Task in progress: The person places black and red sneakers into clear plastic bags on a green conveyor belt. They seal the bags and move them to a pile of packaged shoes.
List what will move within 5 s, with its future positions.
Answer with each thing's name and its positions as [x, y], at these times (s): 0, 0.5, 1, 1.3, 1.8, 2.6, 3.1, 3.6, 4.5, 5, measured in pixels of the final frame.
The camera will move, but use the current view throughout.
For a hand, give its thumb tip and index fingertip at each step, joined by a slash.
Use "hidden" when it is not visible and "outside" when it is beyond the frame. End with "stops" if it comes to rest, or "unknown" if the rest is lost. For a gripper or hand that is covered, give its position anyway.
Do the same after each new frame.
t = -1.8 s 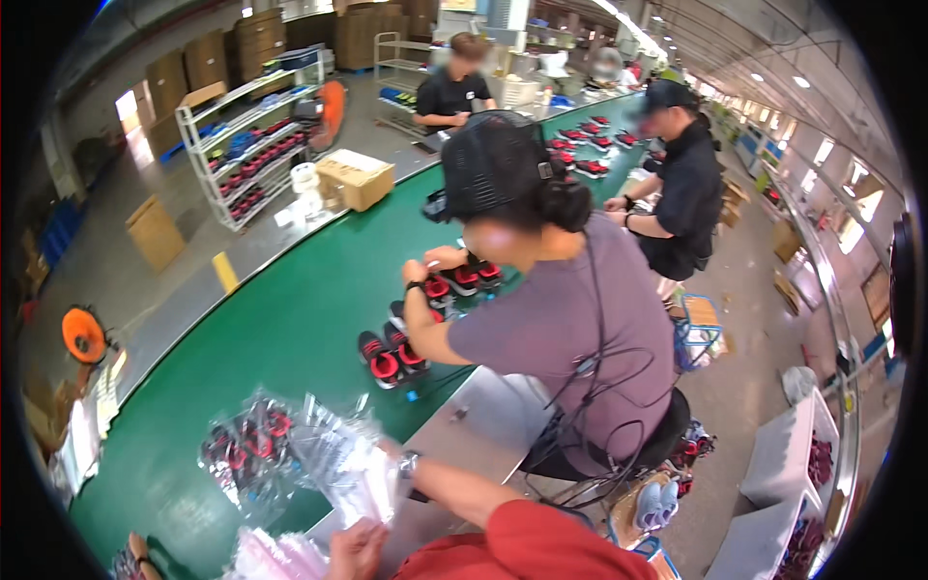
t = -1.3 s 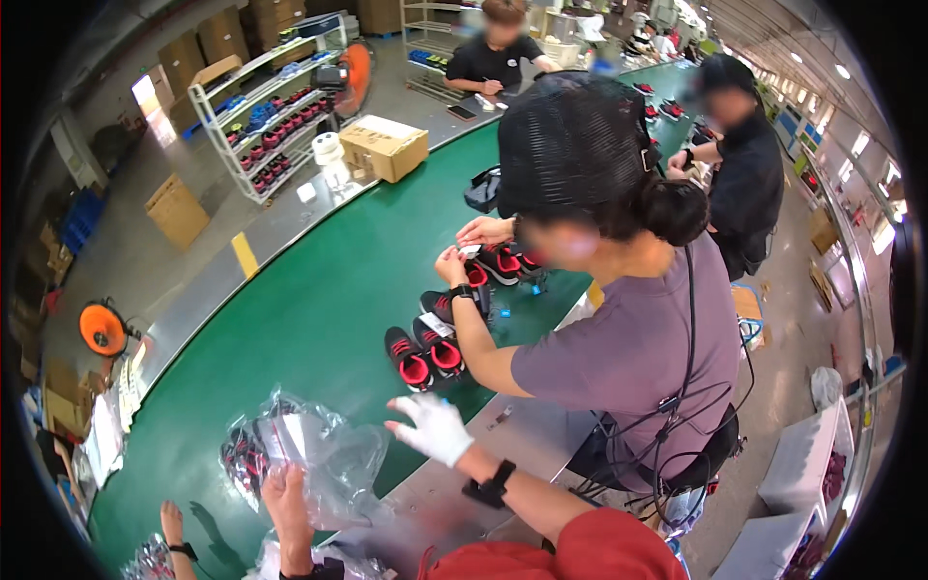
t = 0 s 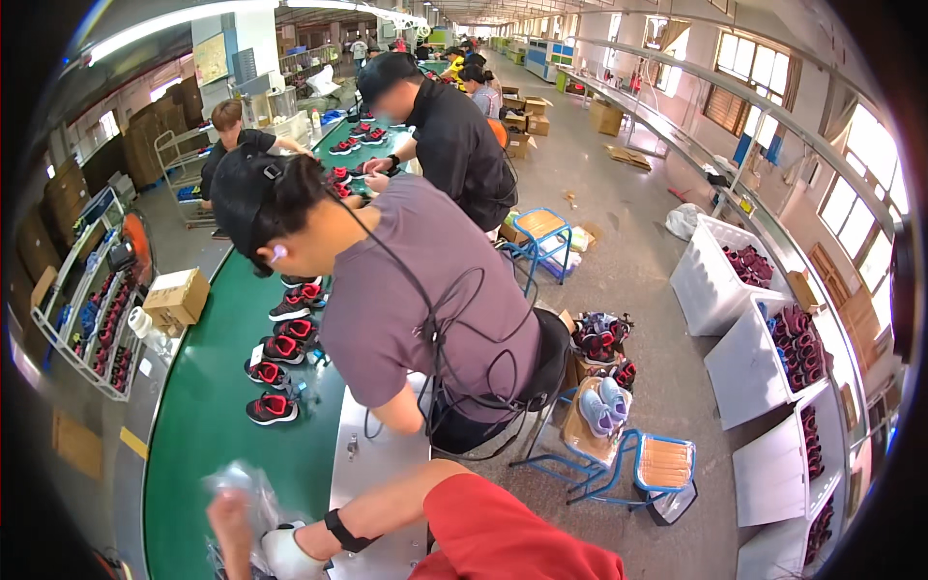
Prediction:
black and red sneaker pair: [270, 393] [270, 393] [270, 393] [270, 393] [270, 393] [270, 393] [251, 407] [233, 444] [283, 560] outside
clear plastic bag: [246, 505] [276, 533] [229, 533] [276, 560] [282, 542] [258, 541] [271, 526] [272, 546] [267, 520] [288, 549]
left hand: [234, 501]/[238, 514] [278, 545]/[278, 542] [245, 544]/[236, 543] [246, 550]/[245, 545] [234, 560]/[233, 558] [232, 545]/[237, 545] [246, 536]/[248, 537] [237, 560]/[238, 559] [263, 514]/[264, 521] [274, 552]/[274, 561]
right hand: [313, 579]/[302, 568] [290, 558]/[290, 550] [235, 534]/[231, 529] [278, 536]/[285, 538] [282, 503]/[281, 494] [265, 522]/[260, 517] [285, 438]/[277, 425] [257, 442]/[265, 452] [336, 571]/[319, 558] outside/[322, 569]

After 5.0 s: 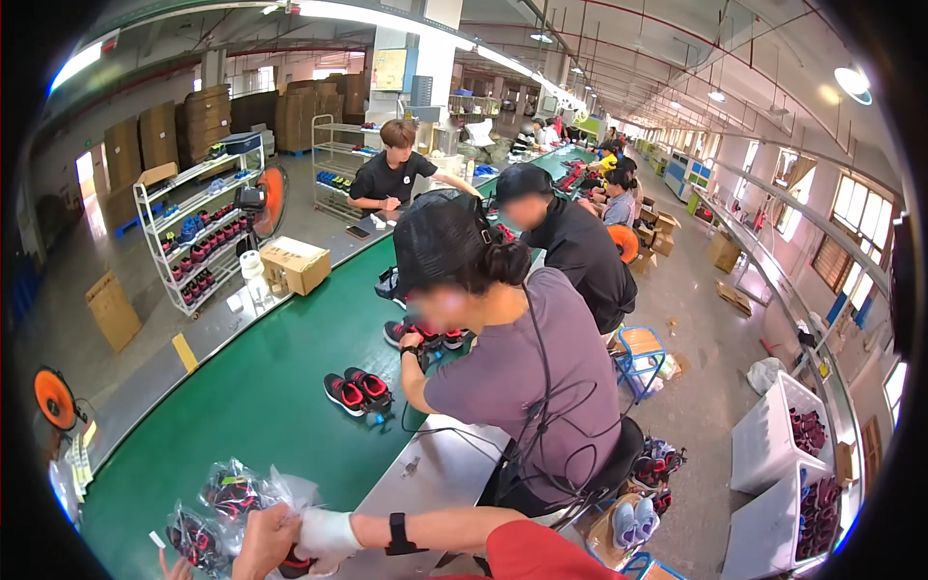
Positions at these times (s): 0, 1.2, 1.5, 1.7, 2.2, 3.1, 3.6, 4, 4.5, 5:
black and red sneaker pair: [297, 554] [275, 504] [276, 523] [274, 510] [231, 470] stops
black and red sneaker pair: [357, 390] [357, 390] [357, 390] [357, 390] [357, 390] [357, 390] [357, 390] [316, 428] [300, 454] [317, 516]
clear plastic bag: [294, 522] [275, 507] [283, 529] [275, 509] [234, 473] stops
clear plastic bag: hidden hidden hidden hidden [245, 496] [296, 512] [272, 521] [290, 491] [273, 497] [290, 496]
left hand: [289, 519]/[283, 526] [296, 536]/[298, 538] [323, 549]/[319, 551] [308, 515]/[304, 528] [245, 506]/[251, 515] [336, 533]/[341, 542] [248, 515]/[258, 521] [250, 491]/[258, 501] [235, 492]/[242, 498] [285, 474]/[290, 480]
right hand: [322, 570]/[318, 553] [297, 539]/[291, 537] [295, 551]/[292, 549] [297, 546]/[293, 544] [272, 503]/[269, 498] [301, 525]/[293, 524] [291, 522]/[286, 519] [319, 463]/[326, 446] [324, 430]/[314, 438] [336, 557]/[332, 542]

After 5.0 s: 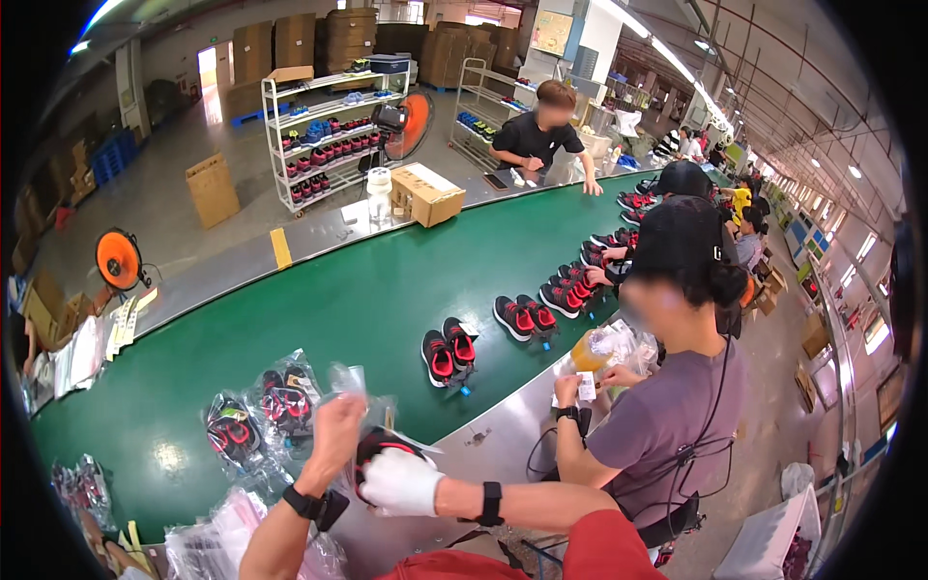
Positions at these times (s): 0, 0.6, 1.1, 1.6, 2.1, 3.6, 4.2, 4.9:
black and red sneaker pair: [386, 458] [366, 424] [337, 380] [324, 363] stops
black and red sneaker pair: [448, 351] [448, 351] [448, 351] [448, 351] [448, 351] [423, 367] [418, 442] [390, 440]
clear plastic bag: [362, 428] [369, 426] [347, 376] [325, 369] stops
clear plastic bag: hidden hidden hidden [366, 441] [377, 428] [356, 440] [365, 419] [387, 445]
left hand: [372, 406]/[373, 413] [413, 481]/[417, 480] [383, 429]/[376, 432] [354, 418]/[362, 423] [412, 451]/[414, 462] [325, 413]/[329, 418] [383, 429]/[385, 433] [461, 483]/[462, 478]
right hand: [384, 503]/[386, 487] [377, 448]/[372, 443] [335, 423]/[340, 417] [379, 443]/[376, 449] [380, 455]/[380, 448] [435, 376]/[436, 379] [428, 459]/[440, 448] [396, 454]/[395, 452]

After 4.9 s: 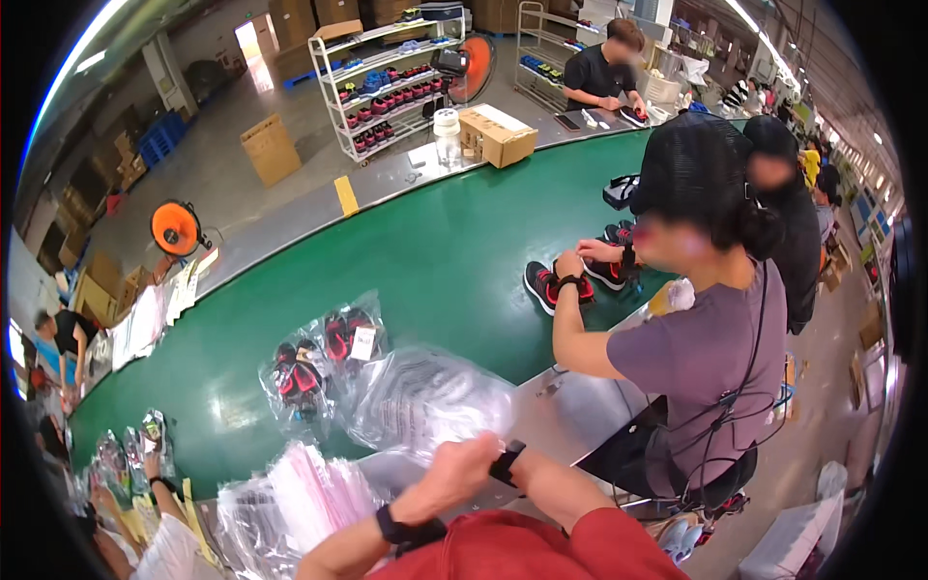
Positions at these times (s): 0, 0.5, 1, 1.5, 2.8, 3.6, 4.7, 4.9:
black and red sneaker pair: [428, 402] [368, 331] stops
black and red sneaker pair: [555, 284] [555, 284] [555, 284] [555, 284] [531, 291] [478, 399] [464, 373] [487, 370]
clear plastic bag: [428, 405] [368, 341] stops
clear plastic bag: hidden [389, 363] [413, 387] [466, 426] [445, 354] [425, 354] [462, 364] [478, 339]
left hand: [492, 453]/[494, 449] [405, 355]/[410, 360] [368, 364]/[377, 372] [494, 471]/[498, 475] [418, 346]/[420, 349] [452, 340]/[453, 338] [494, 391]/[494, 391] [485, 327]/[480, 337]
right hand: [434, 416]/[434, 412] [393, 384]/[397, 382] [465, 371]/[470, 372] [446, 419]/[443, 415] [522, 331]/[534, 318] [467, 443]/[474, 431] [463, 386]/[463, 377] [452, 395]/[447, 388]

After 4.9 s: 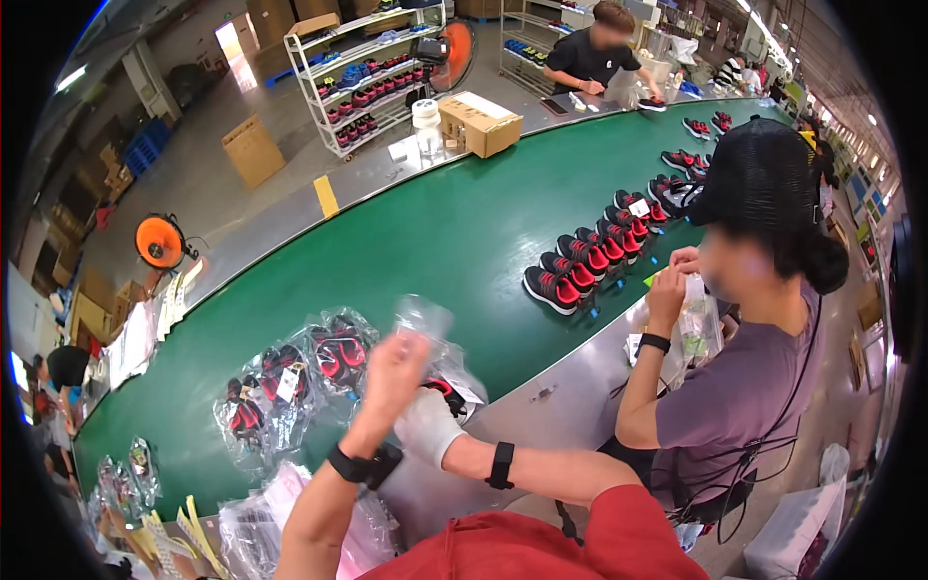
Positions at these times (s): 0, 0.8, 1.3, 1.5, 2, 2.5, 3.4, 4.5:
black and red sneaker pair: [442, 397] [367, 334] stops
black and red sneaker pair: [558, 283] [558, 283] [558, 283] [558, 283] [558, 283] [558, 283] [533, 286] [484, 381]
clear plastic bag: [435, 362] [377, 336] stops
clear plastic bag: hidden [376, 387] [368, 413] [397, 436] [418, 425] [424, 401] [446, 371] [405, 367]
left hand: [432, 357]/[429, 367] [385, 409]/[388, 413] [372, 426]/[379, 430] [381, 411]/[386, 413] [378, 408]/[385, 411] [428, 450]/[431, 451] [406, 385]/[407, 391] [392, 339]/[395, 343]
right hand: [411, 421]/[406, 411] [391, 397]/[391, 390] [427, 435]/[429, 438] [409, 446]/[412, 453] [452, 411]/[453, 399] [436, 409]/[435, 394] [526, 325]/[535, 311] [504, 397]/[516, 388]

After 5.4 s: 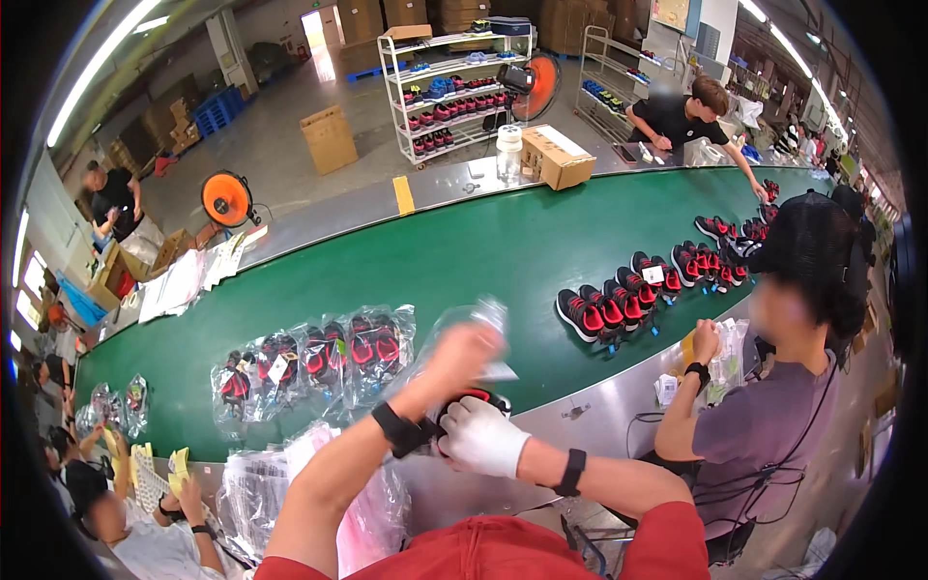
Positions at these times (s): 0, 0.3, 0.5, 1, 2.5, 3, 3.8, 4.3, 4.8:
black and red sneaker pair: [467, 413] [451, 369] [456, 373] [406, 333] stops
clear plastic bag: [457, 362] [438, 386] [443, 373] [406, 338] stops
clear plastic bag: hidden hidden hidden [430, 396] [441, 421] [446, 430] [433, 414] [433, 408] [420, 398]
left hand: [488, 347]/[490, 348] [502, 425]/[503, 420] [522, 384]/[515, 379] [422, 358]/[432, 362] [417, 404]/[411, 388] [415, 404]/[420, 394] [403, 401]/[406, 411] [414, 416]/[414, 402] [385, 386]/[386, 375]
right hand: [453, 447]/[465, 437] [474, 398]/[477, 378] [484, 378]/[488, 365] [454, 401]/[452, 404] [433, 440]/[434, 430] [447, 434]/[445, 426] [445, 434]/[443, 427] [450, 429]/[450, 417] [453, 432]/[452, 417]

